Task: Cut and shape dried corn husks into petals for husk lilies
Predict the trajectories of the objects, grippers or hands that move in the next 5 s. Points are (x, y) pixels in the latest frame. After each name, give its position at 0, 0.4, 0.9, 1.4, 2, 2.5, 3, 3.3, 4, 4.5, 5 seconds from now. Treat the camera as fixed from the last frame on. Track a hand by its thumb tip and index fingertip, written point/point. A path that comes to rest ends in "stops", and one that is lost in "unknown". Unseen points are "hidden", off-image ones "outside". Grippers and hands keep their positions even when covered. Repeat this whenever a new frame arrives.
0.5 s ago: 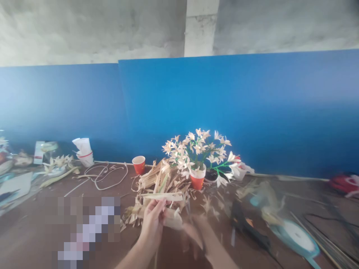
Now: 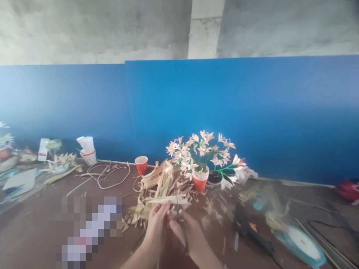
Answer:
dark-handled scissors: (179, 215) (176, 212) (176, 211) (183, 209) (184, 208) (187, 207) (184, 211) (185, 208) (186, 209) (181, 210) (176, 218)
pale corn husk strip: (168, 200) (165, 198) (164, 199) (165, 197) (172, 198) (171, 201) (171, 202) (170, 202) (170, 201) (155, 193) (160, 197)
left hand: (171, 201)/(169, 208) (168, 199)/(165, 208) (167, 199)/(168, 204) (170, 203)/(165, 206) (179, 207)/(177, 216) (180, 208)/(178, 215) (182, 209)/(178, 215) (179, 204)/(177, 216) (178, 203)/(173, 214) (158, 189)/(155, 198) (166, 194)/(163, 204)
right hand: (170, 222)/(171, 224) (168, 217)/(171, 223) (166, 218)/(170, 226) (173, 215)/(177, 217) (179, 209)/(178, 219) (179, 211)/(181, 219) (175, 215)/(180, 223) (179, 214)/(180, 223) (181, 213)/(181, 221) (176, 223)/(177, 225) (169, 225)/(172, 231)

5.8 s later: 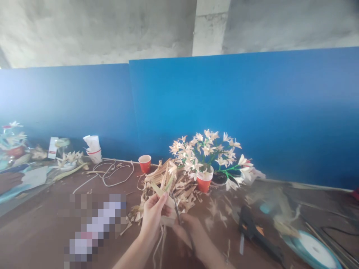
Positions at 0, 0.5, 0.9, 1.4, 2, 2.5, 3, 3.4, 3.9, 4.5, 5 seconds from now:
dark-handled scissors: (179, 217) (179, 218) (179, 217) (181, 219) (180, 222) (180, 225) (180, 225) (186, 227) (200, 245) stops
pale corn husk strip: (163, 196) (164, 197) (163, 195) (163, 195) (161, 196) (162, 198) (163, 198) (168, 198) (173, 204) stops
left hand: (169, 193)/(167, 202) (169, 192)/(166, 201) (168, 192)/(166, 201) (168, 191)/(166, 202) (166, 193)/(163, 199) (166, 194)/(163, 200) (166, 195)/(162, 202) (171, 195)/(166, 203) (177, 200)/(173, 210) stops
right hand: (171, 222)/(175, 231) (172, 222)/(176, 233) (173, 224)/(178, 232) (176, 229)/(179, 233) (176, 231)/(180, 238) (175, 234)/(182, 241) (178, 236)/(183, 241) (185, 242)/(188, 244) (194, 252)/(198, 255) (197, 253)/(202, 255) (198, 249)/(202, 258)

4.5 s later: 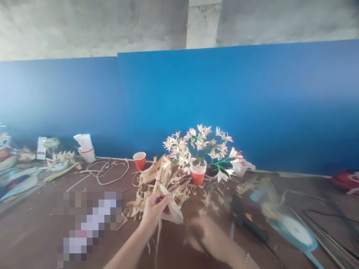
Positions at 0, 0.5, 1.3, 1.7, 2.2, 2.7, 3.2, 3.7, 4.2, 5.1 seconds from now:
dark-handled scissors: (194, 235) (194, 234) (195, 230) (196, 229) (203, 223) (203, 221) (206, 206) (204, 207) (203, 207) (195, 208)
pale corn husk strip: (169, 198) (168, 198) (167, 197) (167, 196) (175, 194) (175, 196) (181, 202) (183, 206) (182, 207) (172, 194)
left hand: (172, 195)/(169, 204) (172, 196)/(170, 205) (170, 195)/(170, 202) (170, 197)/(169, 200) (179, 193)/(177, 197) (177, 194)/(175, 196) (184, 200)/(182, 201) (189, 204)/(185, 206) (187, 203)/(183, 206) (176, 192)/(173, 197)
right hand: (191, 241)/(196, 243) (192, 238)/(196, 245) (194, 232)/(200, 239) (190, 228)/(200, 239) (196, 222)/(207, 236) (199, 228)/(200, 230) (196, 211)/(199, 208) (193, 211)/(197, 208) (196, 216)/(197, 208) (200, 219)/(193, 213)

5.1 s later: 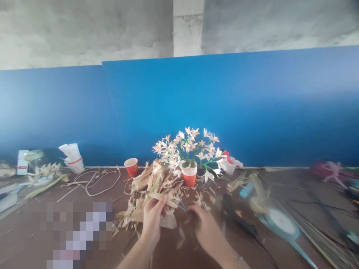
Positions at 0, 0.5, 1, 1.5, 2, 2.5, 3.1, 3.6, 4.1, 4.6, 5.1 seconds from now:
dark-handled scissors: (188, 211) (189, 225) (186, 224) (186, 223) (186, 223) (185, 223) (186, 225) (185, 230) stops
right hand: (193, 221)/(186, 215) (182, 228)/(184, 227) (179, 232)/(180, 233) (180, 231)/(182, 234) (179, 232)/(182, 235) (178, 233)/(181, 235) (179, 236)/(182, 236) (180, 242)/(184, 240) (182, 245)/(185, 244) (182, 249)/(187, 245) (180, 237)/(186, 245)

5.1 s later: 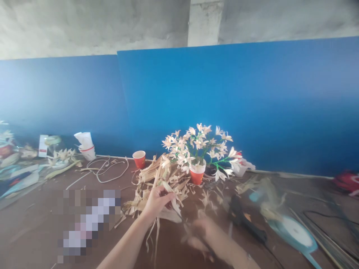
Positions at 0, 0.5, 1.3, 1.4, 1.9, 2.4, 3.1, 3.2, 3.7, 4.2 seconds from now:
dark-handled scissors: (191, 228) (191, 226) (191, 223) (191, 223) (191, 222) (191, 224) (191, 225) (192, 224) (195, 221) (196, 221)
left hand: (177, 193)/(173, 197) (175, 192)/(171, 195) (174, 189)/(171, 191) (174, 189)/(171, 192) (174, 189)/(171, 191) (173, 189)/(171, 191) (175, 191)/(172, 191) (174, 189)/(170, 188) (175, 192)/(171, 187) (178, 195)/(178, 197)
right hand: (186, 232)/(190, 240) (187, 239)/(190, 239) (187, 238)/(190, 238) (187, 237)/(189, 237) (185, 232)/(187, 232) (185, 231)/(188, 232) (186, 231)/(188, 232) (187, 234)/(189, 233) (194, 234)/(198, 237) (195, 237)/(198, 239)

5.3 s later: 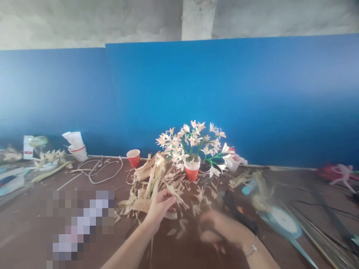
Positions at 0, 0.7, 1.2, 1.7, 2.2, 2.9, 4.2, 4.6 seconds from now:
dark-handled scissors: (200, 224) (184, 209) (174, 199) (172, 197) (181, 200) (181, 197) (178, 208) (177, 208)
pale corn husk strip: (176, 196) (169, 191) (163, 189) (161, 188) (168, 193) (173, 192) (165, 190) (164, 190)
left hand: (179, 197)/(176, 199) (173, 192)/(172, 197) (167, 188)/(168, 197) (166, 189)/(167, 196) (175, 198)/(173, 197) (178, 197)/(173, 200) (170, 186)/(167, 193) (168, 186)/(167, 194)
right hand: (202, 239)/(202, 238) (177, 221)/(177, 219) (164, 207)/(164, 203) (165, 206)/(164, 202) (178, 193)/(175, 198) (177, 196)/(180, 209) (172, 217)/(170, 220) (171, 217)/(171, 221)

